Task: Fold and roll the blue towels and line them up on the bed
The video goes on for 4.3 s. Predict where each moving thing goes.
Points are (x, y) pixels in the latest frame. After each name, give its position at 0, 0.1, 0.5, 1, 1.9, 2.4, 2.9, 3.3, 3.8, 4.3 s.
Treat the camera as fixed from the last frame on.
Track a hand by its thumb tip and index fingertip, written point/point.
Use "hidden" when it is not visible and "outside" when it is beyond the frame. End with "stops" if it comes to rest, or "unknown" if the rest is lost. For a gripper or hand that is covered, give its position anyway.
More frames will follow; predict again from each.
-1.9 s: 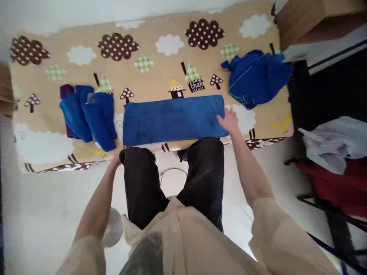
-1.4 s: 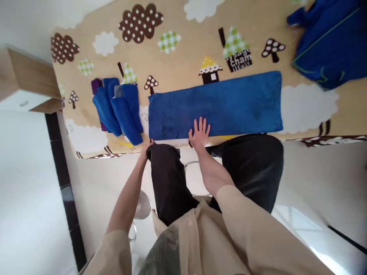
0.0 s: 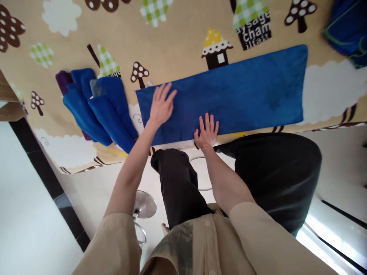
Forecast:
plain blue towel: (221, 98) (221, 98) (221, 98) (221, 98) (221, 98) (221, 98) (221, 98) (221, 98) (212, 102) (222, 103)
left hand: (174, 101)/(174, 91) (187, 110)/(190, 99) (174, 103)/(171, 90) (166, 117)/(162, 104) (167, 135)/(161, 121) (167, 134)/(161, 122) (161, 130)/(160, 123) unknown
right hand: (196, 131)/(199, 117) (196, 131)/(199, 117) (196, 131)/(199, 117) (195, 130)/(198, 116) (220, 94)/(223, 78) (284, 57)/(294, 39) (253, 56)/(247, 45) (215, 75)/(215, 69) (207, 69)/(214, 67) (220, 36)/(222, 28)

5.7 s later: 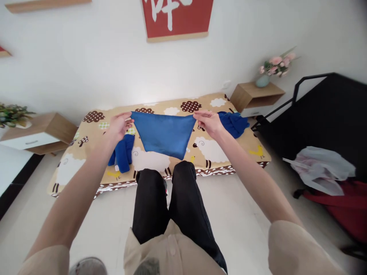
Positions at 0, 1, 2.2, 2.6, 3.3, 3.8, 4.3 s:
plain blue towel: (164, 134) (164, 132) (168, 154) stops
left hand: (133, 114)/(130, 114) (143, 137)/(143, 139) (155, 171)/(153, 172) (154, 155)/(154, 155) (154, 144)/(153, 141) (164, 157)/(164, 152) (153, 173)/(151, 173)
right hand: (191, 115)/(195, 113) (183, 131)/(185, 132) (186, 165)/(190, 165) (183, 152)/(183, 153) (179, 136)/(179, 136) (172, 149)/(170, 144) (185, 161)/(186, 160)

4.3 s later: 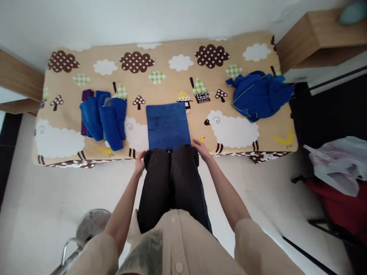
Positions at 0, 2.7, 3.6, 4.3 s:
right hand: (190, 143)/(190, 141) (187, 152)/(185, 148) (188, 141)/(191, 139) (188, 145)/(190, 144)

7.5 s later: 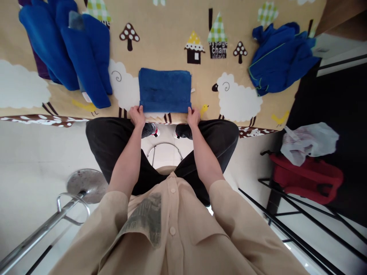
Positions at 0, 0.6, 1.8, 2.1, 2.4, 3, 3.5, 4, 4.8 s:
plain blue towel: (165, 91) (166, 91) (163, 101) (164, 99) (164, 99) (164, 99) (164, 97) (164, 93) (161, 94)
left hand: (141, 105)/(141, 110) (153, 114)/(154, 105) (140, 118)/(146, 112) (140, 109)/(140, 105) (141, 102)/(140, 104) (140, 107)/(137, 103) (146, 112)/(148, 101) (141, 93)/(139, 95) (155, 99)/(152, 101)
right hand: (189, 107)/(189, 111) (184, 109)/(183, 104) (186, 119)/(181, 114) (185, 111)/(186, 109) (187, 104)/(187, 107) (189, 107)/(190, 104) (182, 113)/(182, 103) (187, 98)/(188, 98) (178, 96)/(175, 85)

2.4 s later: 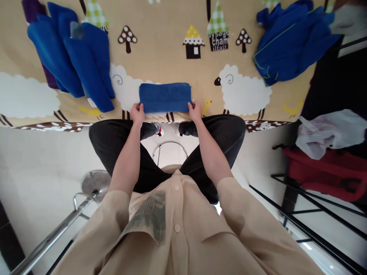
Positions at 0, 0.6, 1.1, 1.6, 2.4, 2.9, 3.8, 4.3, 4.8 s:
plain blue towel: (165, 98) (165, 98) (165, 97) (165, 93) (164, 94) (161, 91) (119, 76) (126, 76) (120, 77)
left hand: (142, 102)/(142, 104) (142, 108)/(139, 104) (148, 112)/(149, 101) (142, 94)/(140, 96) (156, 99)/(153, 101) (136, 79)/(133, 81) (36, 54)/(85, 52) (93, 63)/(88, 51) (98, 69)/(89, 59)
right hand: (188, 101)/(189, 104) (191, 104)/(192, 101) (184, 111)/(184, 100) (188, 94)/(189, 95) (179, 93)/(175, 83) (175, 96)/(172, 92) (133, 98)/(130, 96) (123, 97)/(123, 93) (123, 99)/(124, 95)

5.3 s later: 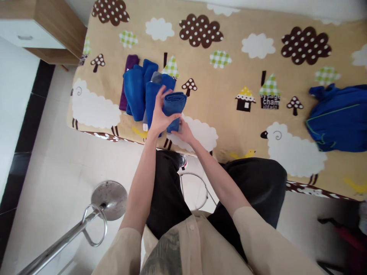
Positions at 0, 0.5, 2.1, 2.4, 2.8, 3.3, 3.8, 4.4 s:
plain blue towel: (174, 108) (172, 100) stops
blue towel with green trim: (337, 123) (337, 123) (337, 123) (346, 123) (288, 158) (252, 171) (230, 166) (227, 162)
left hand: (181, 110)/(165, 89) (184, 126)/(182, 117) (200, 125)/(196, 122) (205, 128)/(205, 125) (241, 177)/(248, 167) (218, 208)/(223, 201) (205, 190)/(202, 188) (201, 182)/(199, 183)
right hand: (172, 131)/(177, 118) (175, 145)/(174, 134) unknown

